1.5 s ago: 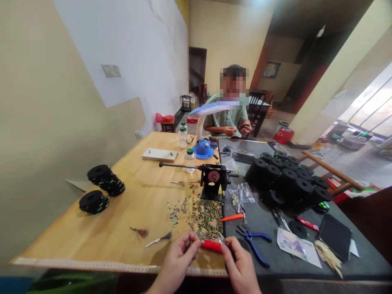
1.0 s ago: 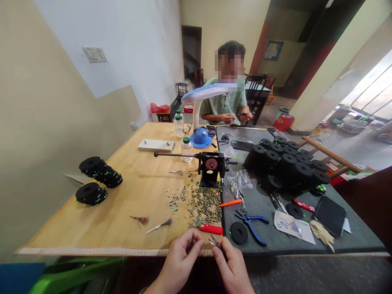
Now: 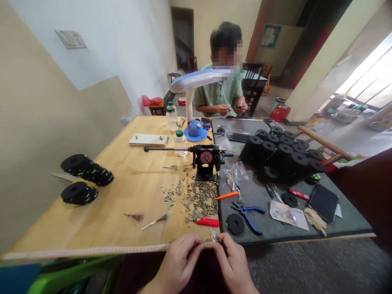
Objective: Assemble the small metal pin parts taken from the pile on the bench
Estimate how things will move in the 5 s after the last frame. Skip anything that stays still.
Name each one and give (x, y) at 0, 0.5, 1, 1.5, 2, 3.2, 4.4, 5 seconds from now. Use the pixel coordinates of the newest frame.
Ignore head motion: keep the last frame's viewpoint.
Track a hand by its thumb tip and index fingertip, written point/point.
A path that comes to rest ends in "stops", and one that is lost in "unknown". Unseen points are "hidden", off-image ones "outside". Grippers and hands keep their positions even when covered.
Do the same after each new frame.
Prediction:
small silver thread snips: (215, 236) (218, 236) (255, 202) (253, 192) (256, 192) stops
thin line with small metal pin parts: (205, 243) (204, 242) (177, 223) (173, 223) (172, 205) (159, 254) (138, 251) (129, 251)
left hand: (201, 247)/(204, 251) (202, 246)/(203, 252) (177, 221)/(176, 227) (174, 222)/(173, 225) (171, 204)/(171, 213) (145, 285)/(154, 273) (130, 284)/(140, 263) (119, 281)/(132, 261)
right hand: (215, 243)/(214, 250) (219, 241)/(218, 249) (253, 203)/(257, 206) (244, 199)/(247, 194) (172, 207)/(172, 211) (170, 246)/(169, 253) (145, 244)/(146, 250) (139, 246)/(140, 250)

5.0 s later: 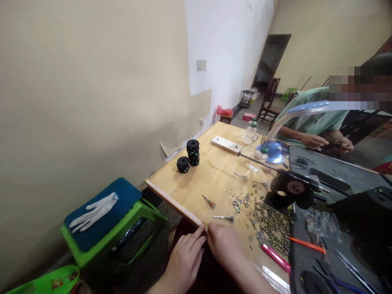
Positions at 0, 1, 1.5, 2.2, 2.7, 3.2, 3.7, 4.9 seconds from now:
thin line with small metal pin parts: (205, 229) (219, 241) (215, 238) (217, 238) (211, 234) (212, 235) (213, 237) (226, 245)
left hand: (199, 249)/(208, 240) (195, 243)/(206, 230) (190, 242)/(206, 228) (199, 265)/(211, 250) (197, 247)/(205, 225) (192, 243)/(202, 223) (194, 247)/(203, 225) (191, 242)/(203, 225)
right hand: (212, 231)/(210, 234) (227, 244)/(225, 249) (222, 242)/(221, 247) (220, 237)/(220, 244) (218, 233)/(217, 239) (218, 236)/(216, 242) (219, 239)/(218, 245) (234, 247)/(233, 254)

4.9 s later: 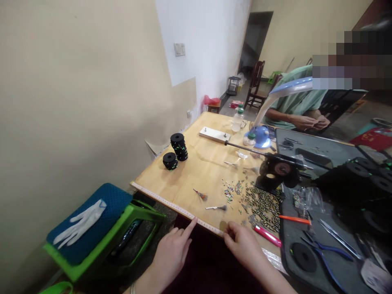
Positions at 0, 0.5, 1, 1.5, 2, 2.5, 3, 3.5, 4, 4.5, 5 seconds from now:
thin line with small metal pin parts: (220, 234) (224, 235) (224, 235) (231, 238) (237, 243) (241, 245) stops
left hand: (186, 237)/(196, 218) (187, 238)/(196, 220) (188, 236)/(197, 220) (213, 225)/(218, 218) (240, 245)/(238, 253) (240, 240)/(235, 249) (242, 242)/(234, 249) (243, 242)/(237, 249) (244, 243)/(237, 251) (244, 243)/(236, 250) (242, 240)/(236, 251)
right hand: (228, 234)/(228, 240) (232, 237)/(229, 239) (232, 236)/(230, 240) (238, 239)/(236, 244) (243, 246)/(241, 254) (249, 249)/(249, 255) (247, 250)/(248, 257) (252, 247)/(248, 252) (250, 246)/(247, 251) (250, 246)/(251, 253) (245, 244)/(245, 252)

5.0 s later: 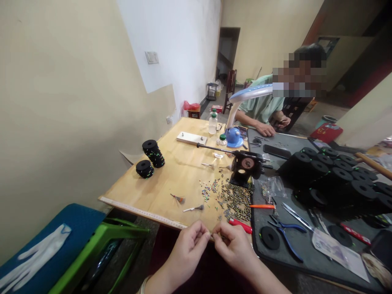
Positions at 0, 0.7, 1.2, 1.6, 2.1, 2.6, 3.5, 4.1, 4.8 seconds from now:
right hand: (215, 236)/(215, 243) (221, 235)/(220, 238) (216, 235)/(216, 239) (222, 229)/(213, 223) (219, 235)/(208, 223) (219, 232)/(221, 239) (219, 231)/(220, 238) (226, 234)/(219, 235) (227, 236)/(226, 239)

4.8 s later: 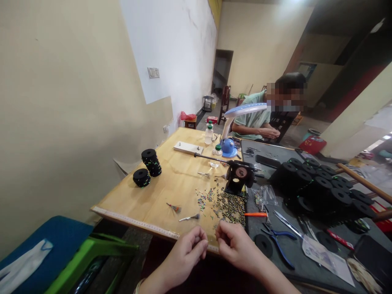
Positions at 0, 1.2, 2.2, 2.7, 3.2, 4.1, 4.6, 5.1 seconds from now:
black foam spool: (263, 246) (263, 246) (263, 246) (263, 246) (263, 246) (263, 246) (263, 248) (256, 263)
thin line with small metal pin parts: (213, 239) (212, 241) (210, 241) (211, 240) (212, 241) (203, 261) hidden hidden
left hand: (210, 239)/(205, 247) (212, 237)/(207, 244) (211, 240)/(208, 242) (210, 238)/(208, 240) (213, 240)/(210, 245) (203, 257)/(197, 266) unknown
right hand: (222, 243)/(221, 245) (218, 245)/(215, 242) (217, 244)/(212, 248) (219, 242)/(216, 245) (217, 243)/(213, 243) (270, 246)/(269, 238) (265, 250)/(266, 242) (259, 264)/(258, 250)

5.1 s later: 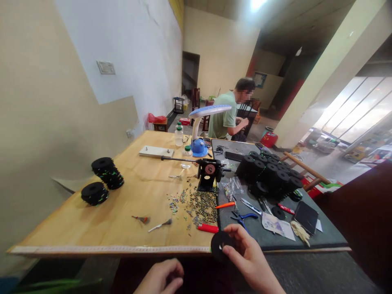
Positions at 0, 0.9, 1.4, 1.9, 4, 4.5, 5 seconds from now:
black foam spool: (222, 246) (204, 291) (228, 250) (245, 223) hidden hidden (185, 204)
thin line with small metal pin parts: hidden (240, 276) (252, 259) (261, 247) hidden hidden (189, 217)
left hand: (181, 282)/(181, 283) outside/(207, 267) unknown
right hand: (224, 246)/(224, 234) (244, 287)/(239, 274) unknown

